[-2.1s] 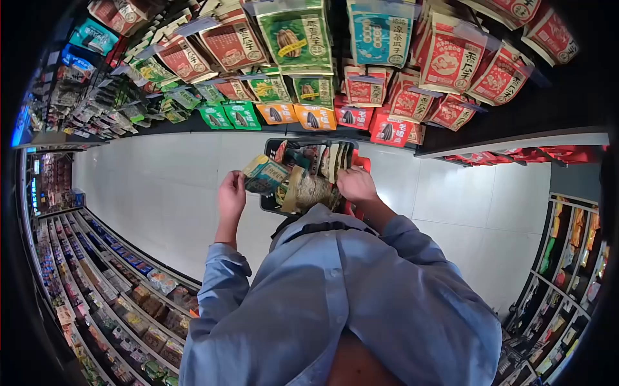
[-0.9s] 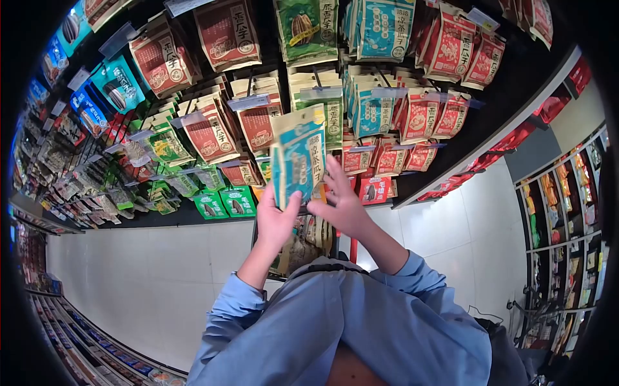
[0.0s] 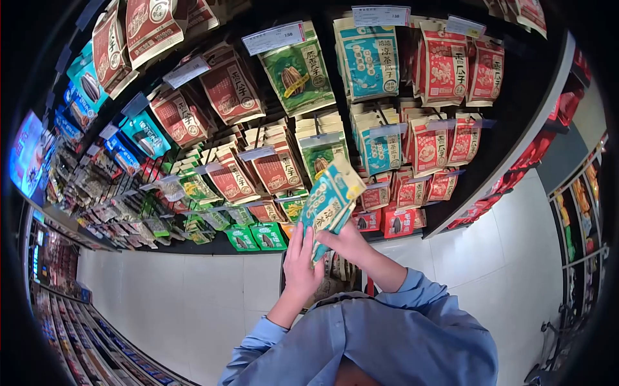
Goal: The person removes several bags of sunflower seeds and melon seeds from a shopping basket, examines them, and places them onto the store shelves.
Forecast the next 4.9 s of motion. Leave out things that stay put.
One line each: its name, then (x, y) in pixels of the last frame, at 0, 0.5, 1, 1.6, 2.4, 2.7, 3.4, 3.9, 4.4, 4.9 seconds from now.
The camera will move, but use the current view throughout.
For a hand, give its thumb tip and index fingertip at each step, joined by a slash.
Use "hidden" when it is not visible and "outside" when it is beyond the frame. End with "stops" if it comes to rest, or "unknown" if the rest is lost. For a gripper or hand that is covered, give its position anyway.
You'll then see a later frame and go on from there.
teal and cream seed bag: (331, 203) (338, 212) (385, 96) (392, 76) (375, 67) stops
bright red seed bag: hidden hidden hidden hidden hidden (292, 268) (291, 264) (287, 266) (275, 234) (327, 228)
left hand: (321, 254)/(309, 229) (317, 232)/(317, 217) (380, 108)/(367, 66) (393, 60)/(385, 29) (328, 247)/(324, 233) (289, 323)/(286, 319) (301, 281)/(299, 277) (292, 272)/(290, 267) (272, 255)/(272, 242) (339, 252)/(327, 220)
right hand: (314, 237)/(315, 206) (355, 200)/(347, 192) (395, 59)/(387, 56) (385, 31)/(380, 29) (357, 245)/(356, 231) (360, 260)/(355, 253) (358, 259)/(356, 256) (359, 259)/(356, 257) (348, 265)/(352, 248) (336, 225)/(333, 217)

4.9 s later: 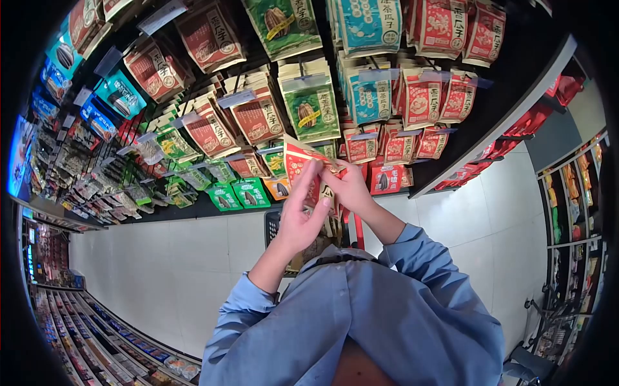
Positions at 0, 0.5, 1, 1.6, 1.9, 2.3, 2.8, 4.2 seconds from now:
bright red seed bag: (311, 174) (337, 147) (300, 127) (355, 130) (325, 157) (324, 165) (320, 205) (488, 43)
left hand: (326, 198)/(312, 163) (310, 191)/(322, 180) (295, 180)/(293, 164) (349, 200)/(333, 157) (323, 195)/(325, 178) (326, 216)/(318, 182) (314, 210)/(307, 192) (510, 50)/(516, 27)
right hand: (322, 171)/(319, 163) (375, 112)/(347, 110) (340, 159)/(359, 119) (376, 144)/(363, 128) (350, 154)/(346, 132) (321, 173)/(322, 157) (335, 190)/(327, 182) (514, 21)/(505, 18)

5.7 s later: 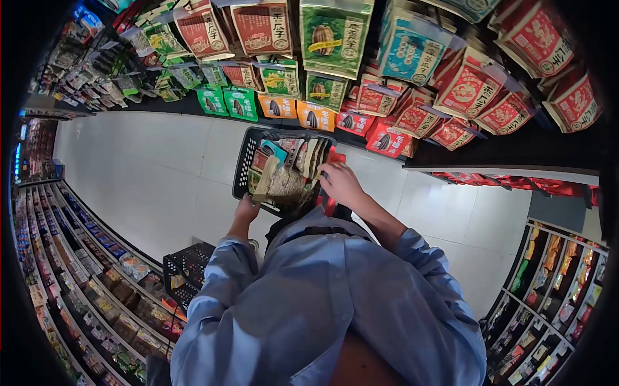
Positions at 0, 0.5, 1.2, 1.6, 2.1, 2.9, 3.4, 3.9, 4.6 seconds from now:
clear seed bag with tan header: (282, 183) (271, 175) (244, 147) (283, 173) (293, 187) (300, 188) stops
brown and cream seed bag: (260, 161) (260, 161) (260, 161) (260, 161) (260, 161) (260, 157) (265, 135) (351, 127) (424, 144)
left hand: (260, 202)/(247, 192) (269, 175)/(272, 177) (248, 158)/(249, 156) (281, 187)/(280, 186) (297, 204)/(294, 205) (265, 163)/(266, 162) (248, 133)/(248, 137) (318, 119)/(326, 100) (382, 212)/(402, 177)
right hand: (322, 178)/(322, 172) (287, 199)/(295, 183) (312, 177)/(322, 156) (313, 181)/(325, 167) (317, 180)/(325, 173) (324, 180)/(328, 172) (323, 179)/(328, 167) (377, 172)/(374, 154) (417, 181)/(412, 154)

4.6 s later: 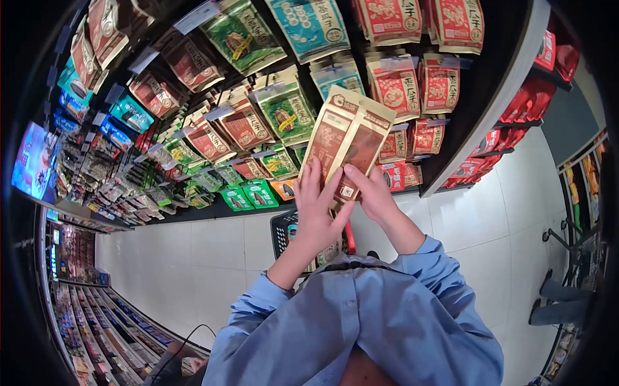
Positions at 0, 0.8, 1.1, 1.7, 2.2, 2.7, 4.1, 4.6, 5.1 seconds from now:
brown and cream seed bag: (346, 145) (234, 187) (212, 168) (178, 75) (179, 73) (189, 73) hidden hidden hidden
brown and cream seed bag: hidden hidden hidden hidden hidden hidden (290, 234) (288, 234) (275, 214)
left hand: (343, 202)/(334, 169) (227, 194)/(211, 175) (207, 175)/(188, 157) (171, 79)/(156, 65) (170, 73)/(157, 61) (172, 69)/(165, 64) (305, 241)/(306, 238) (296, 238)/(296, 239) (265, 215)/(266, 216)
right hand: (348, 167)/(342, 155) (235, 164)/(237, 160) (210, 147)/(212, 145) (168, 56)/(169, 54) (164, 52)/(166, 49) (172, 53)/(179, 46) (338, 216)/(341, 215) (339, 216)/(342, 215) (317, 216)/(329, 195)

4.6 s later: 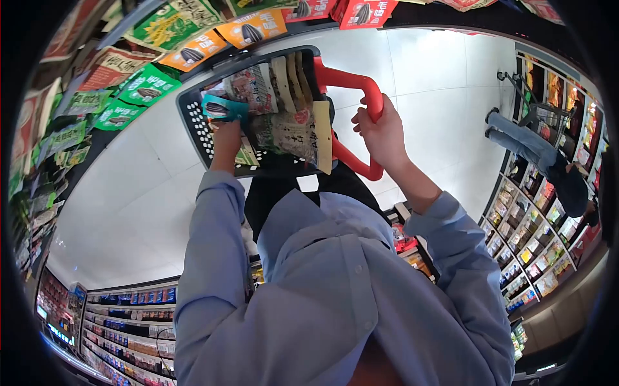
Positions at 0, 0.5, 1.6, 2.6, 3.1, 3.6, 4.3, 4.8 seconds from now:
brown and cream seed bag: (221, 127) (226, 136) (394, 117) (122, 359) hidden hidden hidden hidden
left hand: (237, 129)/(236, 129) (204, 166)/(206, 165) (398, 262)/(395, 230) outside unknown
right hand: (362, 111)/(363, 103) (339, 133)/(380, 90) (401, 290)/(489, 185) unknown

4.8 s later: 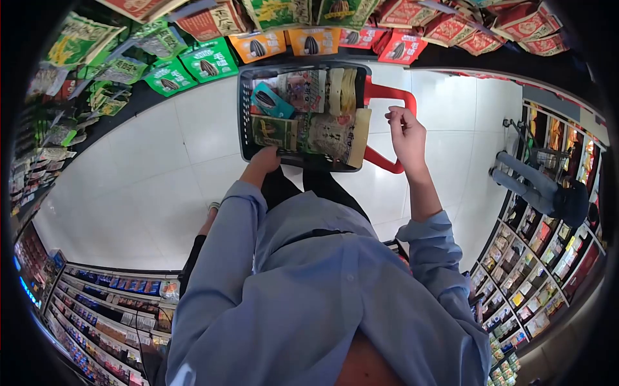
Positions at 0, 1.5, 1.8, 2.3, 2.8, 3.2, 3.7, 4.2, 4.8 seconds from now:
turquoise seed pouch: (271, 101) (309, 99) (290, 59) (241, 30) (310, 50) (255, 48) (271, 32) hidden hidden
left hand: (278, 156)/(276, 151) (278, 73)/(285, 80) (248, 81)/(260, 63) (150, 108)/(176, 64) (302, 213)/(130, 72) (245, 227)/(252, 160) (299, 245)/(217, 200) unknown
right hand: (394, 114)/(391, 110) (353, 126)/(366, 100) (304, 112)/(294, 97) (211, 149)/(256, 47) (439, 210)/(297, 128) (390, 193)/(329, 124) (249, 133)/(212, 86) unknown

